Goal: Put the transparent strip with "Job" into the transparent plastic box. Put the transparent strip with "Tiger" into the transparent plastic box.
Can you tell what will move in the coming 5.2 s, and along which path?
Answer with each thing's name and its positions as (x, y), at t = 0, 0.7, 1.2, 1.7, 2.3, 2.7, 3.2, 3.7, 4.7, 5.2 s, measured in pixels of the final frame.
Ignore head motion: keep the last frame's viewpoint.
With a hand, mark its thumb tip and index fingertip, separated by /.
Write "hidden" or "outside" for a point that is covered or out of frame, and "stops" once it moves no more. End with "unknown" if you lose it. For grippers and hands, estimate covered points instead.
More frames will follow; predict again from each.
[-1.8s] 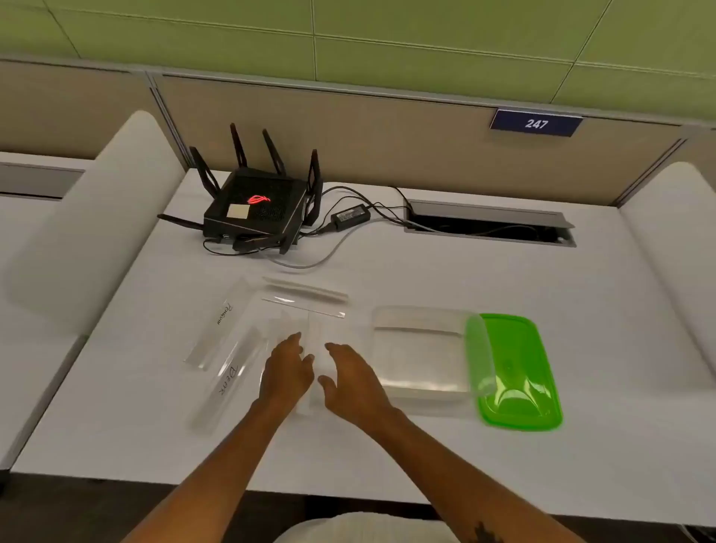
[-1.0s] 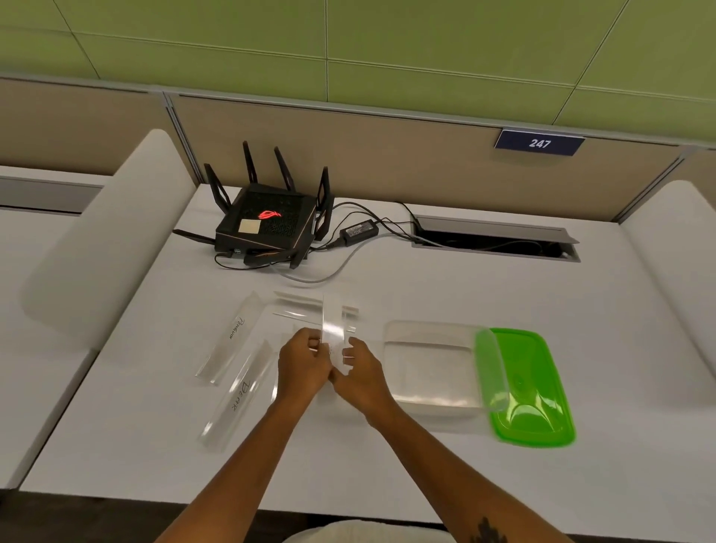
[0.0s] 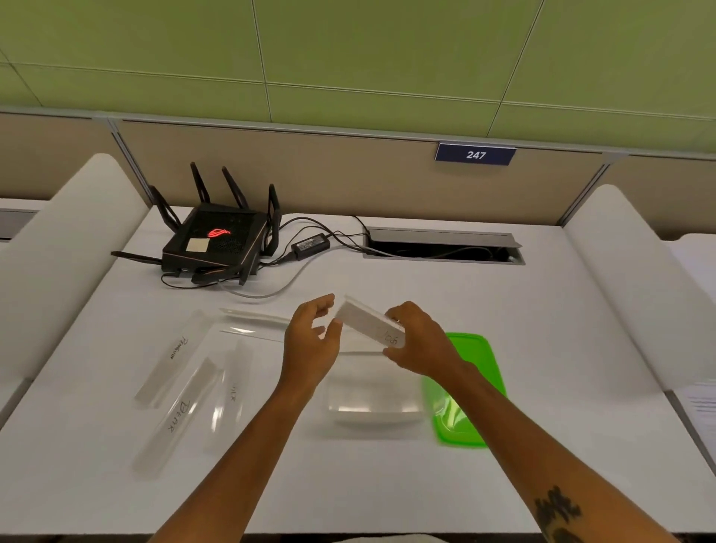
transparent strip labeled Job: (376, 324) (375, 362) stops
transparent strip labeled Tiger: (230, 395) (230, 395) (230, 395) (230, 395) (230, 395) (230, 395) (231, 396) (254, 361) (354, 314) (378, 360)
left hand: (338, 318)/(332, 295) (358, 370)/(347, 352) (361, 373)/(342, 356) (363, 374)/(353, 362) (271, 354)/(274, 346) (229, 380)/(226, 370) (229, 386)/(225, 378) (239, 365)/(237, 358) (344, 322)/(341, 311) (339, 346)/(336, 329)
right hand: (386, 353)/(388, 319) (391, 371)/(379, 350) (390, 374)/(379, 356) (389, 367)/(379, 358) (362, 347)/(362, 336) (286, 361)/(287, 340) (248, 404)/(256, 375) (241, 388)/(267, 353) (349, 336)/(361, 304) (388, 375)/(384, 337)

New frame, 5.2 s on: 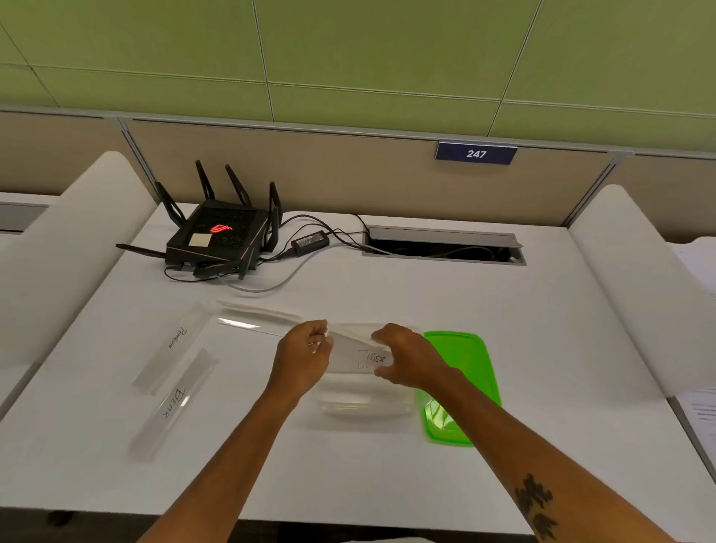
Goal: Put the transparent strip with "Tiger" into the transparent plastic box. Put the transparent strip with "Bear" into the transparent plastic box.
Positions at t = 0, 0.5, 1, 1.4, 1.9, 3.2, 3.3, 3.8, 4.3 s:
transparent strip labeled Tiger: (367, 354) (364, 386) (364, 392) stops
transparent strip labeled Bear: (173, 403) (173, 403) (173, 403) (173, 403) (173, 403) (170, 393) (178, 384) (232, 333) (302, 315)
left hand: (326, 338)/(325, 322) (339, 369)/(329, 365) (350, 374)/(338, 379) (350, 370)/(341, 376) (321, 335)/(314, 354) (178, 383)/(174, 389) (182, 373)/(180, 376) (222, 324)/(220, 315) (292, 308)/(290, 300)
right hand: (376, 369)/(374, 332) (381, 398)/(373, 366) (373, 393)/(374, 377) (373, 388)/(377, 379) (341, 339)/(348, 335) (207, 400)/(215, 381) (203, 398)/(217, 375) (215, 350)/(244, 320) (288, 328)/(305, 299)

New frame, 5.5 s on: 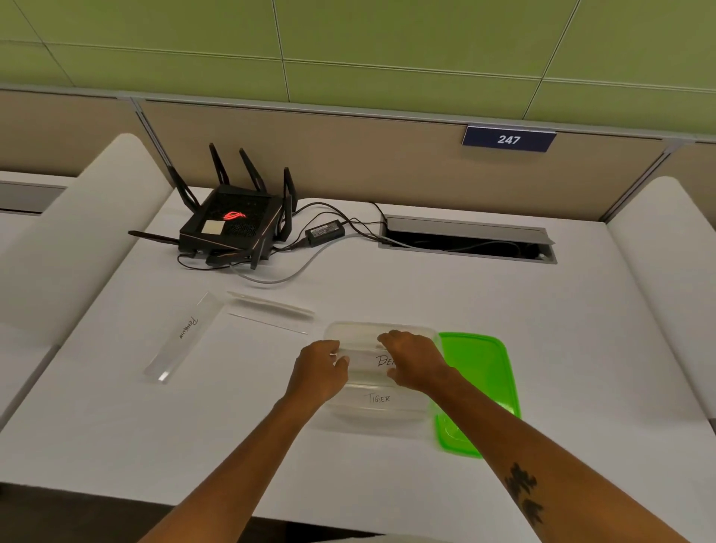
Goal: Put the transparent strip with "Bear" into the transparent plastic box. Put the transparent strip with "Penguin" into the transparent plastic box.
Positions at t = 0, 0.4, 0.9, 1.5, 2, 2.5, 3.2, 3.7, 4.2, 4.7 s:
transparent strip labeled Penguin: (185, 337) (185, 337) (185, 337) (185, 337) (185, 337) (185, 335) (226, 315) (298, 300) (372, 323) (377, 370)
left hand: (345, 357)/(338, 343) (349, 358)/(343, 365) (350, 359)/(341, 361) (280, 321)/(278, 319) (169, 339)/(164, 328) (168, 350)/(164, 350) (212, 331)/(210, 328) (290, 320)/(285, 314) (313, 299)/(314, 290) (339, 345)/(341, 336)
right hand: (395, 369)/(385, 343) (391, 370)/(384, 345) (391, 370)/(384, 350) (315, 320)/(322, 317) (222, 361)/(229, 338) (179, 372)/(191, 351) (196, 315)/(227, 303) (274, 301)/(295, 291) (364, 345)/(371, 313) (384, 385)/(378, 349)

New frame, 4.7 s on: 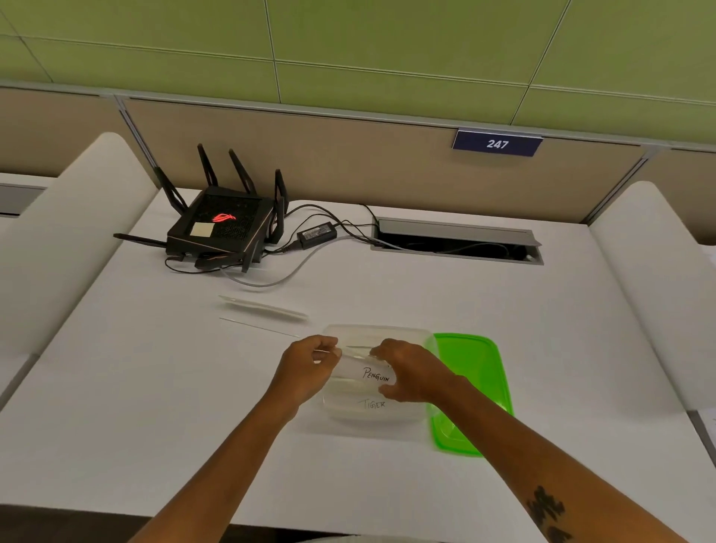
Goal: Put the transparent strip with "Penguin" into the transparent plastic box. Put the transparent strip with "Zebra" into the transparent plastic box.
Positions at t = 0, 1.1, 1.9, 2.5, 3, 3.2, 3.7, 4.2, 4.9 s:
transparent strip labeled Penguin: (374, 373) (370, 403) stops
transparent strip labeled Zebra: (263, 315) (263, 315) (263, 315) (261, 311) (252, 311) (248, 306) (257, 292) (330, 293) (370, 346)
left hand: (337, 348)/(338, 339) (350, 378)/(336, 398) (278, 314)/(282, 318) (257, 302)/(259, 310) (254, 307)/(252, 310) (248, 310)/(249, 313) (255, 301)/(254, 298) (326, 303)/(324, 297) (327, 345)/(324, 334)
right hand: (382, 387)/(374, 351) (376, 404)/(369, 379) (314, 319)/(318, 311) (290, 318)/(290, 312) (289, 322)/(286, 322) (276, 325)/(279, 314) (274, 322)/(279, 279) (349, 324)/(351, 285) (393, 366)/(388, 326)

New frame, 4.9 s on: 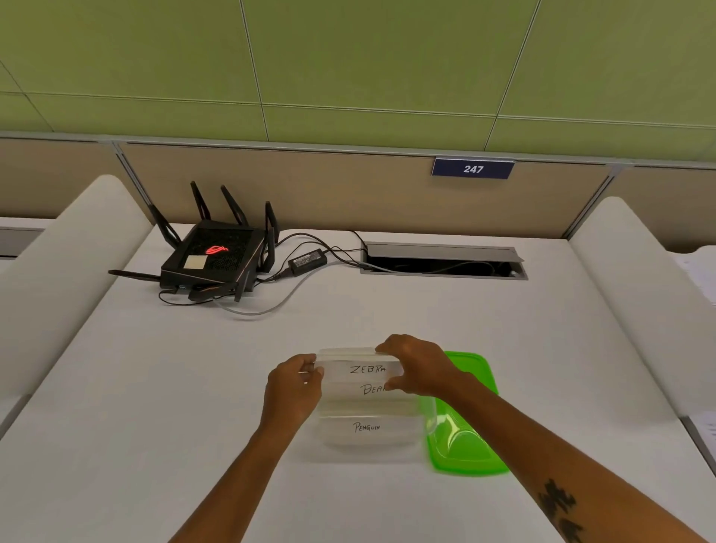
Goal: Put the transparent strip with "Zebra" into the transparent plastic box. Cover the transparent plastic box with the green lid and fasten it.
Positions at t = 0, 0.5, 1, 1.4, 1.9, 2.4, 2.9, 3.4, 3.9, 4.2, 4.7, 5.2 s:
transparent strip labeled Zebra: (361, 367) (365, 383) (366, 387) stops
green plastic lid: (465, 412) (465, 412) (465, 412) (465, 412) (465, 412) (465, 412) (465, 412) (480, 401) (495, 344) (443, 328) (388, 358) (378, 386)
left hand: (318, 368)/(315, 358) (329, 382)/(320, 379) (336, 391)/(327, 384) (334, 392)/(331, 390) (346, 385)/(329, 374) (371, 436)/(363, 394) (375, 456)/(367, 413) (375, 455)/(367, 412) (375, 387)/(363, 351) (368, 343)/(353, 308) (324, 366)/(324, 346) (321, 392)/(315, 375)
right hand: (385, 387)/(378, 346) (389, 399)/(380, 363) (390, 401)/(382, 369) (387, 395)/(386, 376) (387, 389)/(381, 360) (441, 401)/(443, 384) (446, 485)/(446, 468) (483, 462)/(481, 457) (546, 371)/(542, 362) (533, 325)/(526, 319) (447, 332)/(449, 326) (416, 362)/(426, 355)

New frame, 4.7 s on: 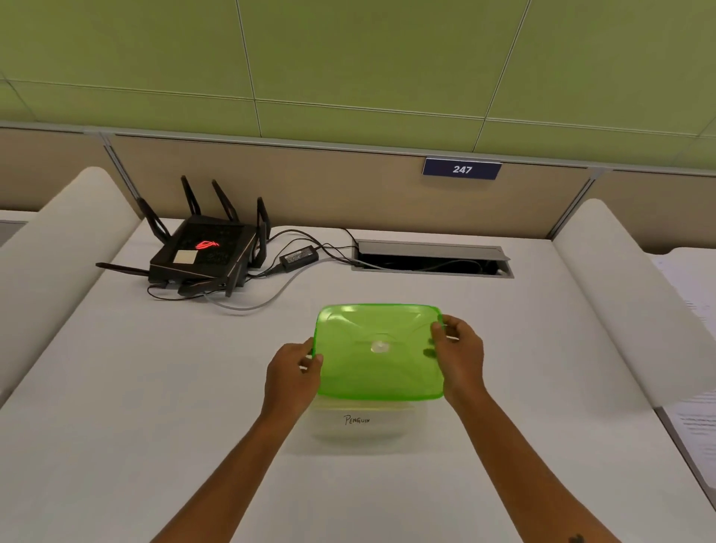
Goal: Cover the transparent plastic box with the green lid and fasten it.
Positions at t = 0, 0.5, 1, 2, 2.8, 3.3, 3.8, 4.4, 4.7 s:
green plastic lid: (379, 352) (368, 379) (363, 384) stops
left hand: (317, 358)/(317, 339) (313, 384)/(308, 368) (308, 389)/(303, 369) (309, 353)/(306, 347) (308, 410)/(306, 395) (307, 410)/(309, 395) (305, 406)/(307, 393) (313, 416)/(311, 411) (311, 415)/(315, 407)
right hand: (437, 325)/(439, 319) (407, 355)/(416, 349) (401, 362)/(412, 358) (411, 351)/(405, 351) (418, 412)/(424, 411) (418, 415)/(423, 413) (418, 414)/(424, 415) stops

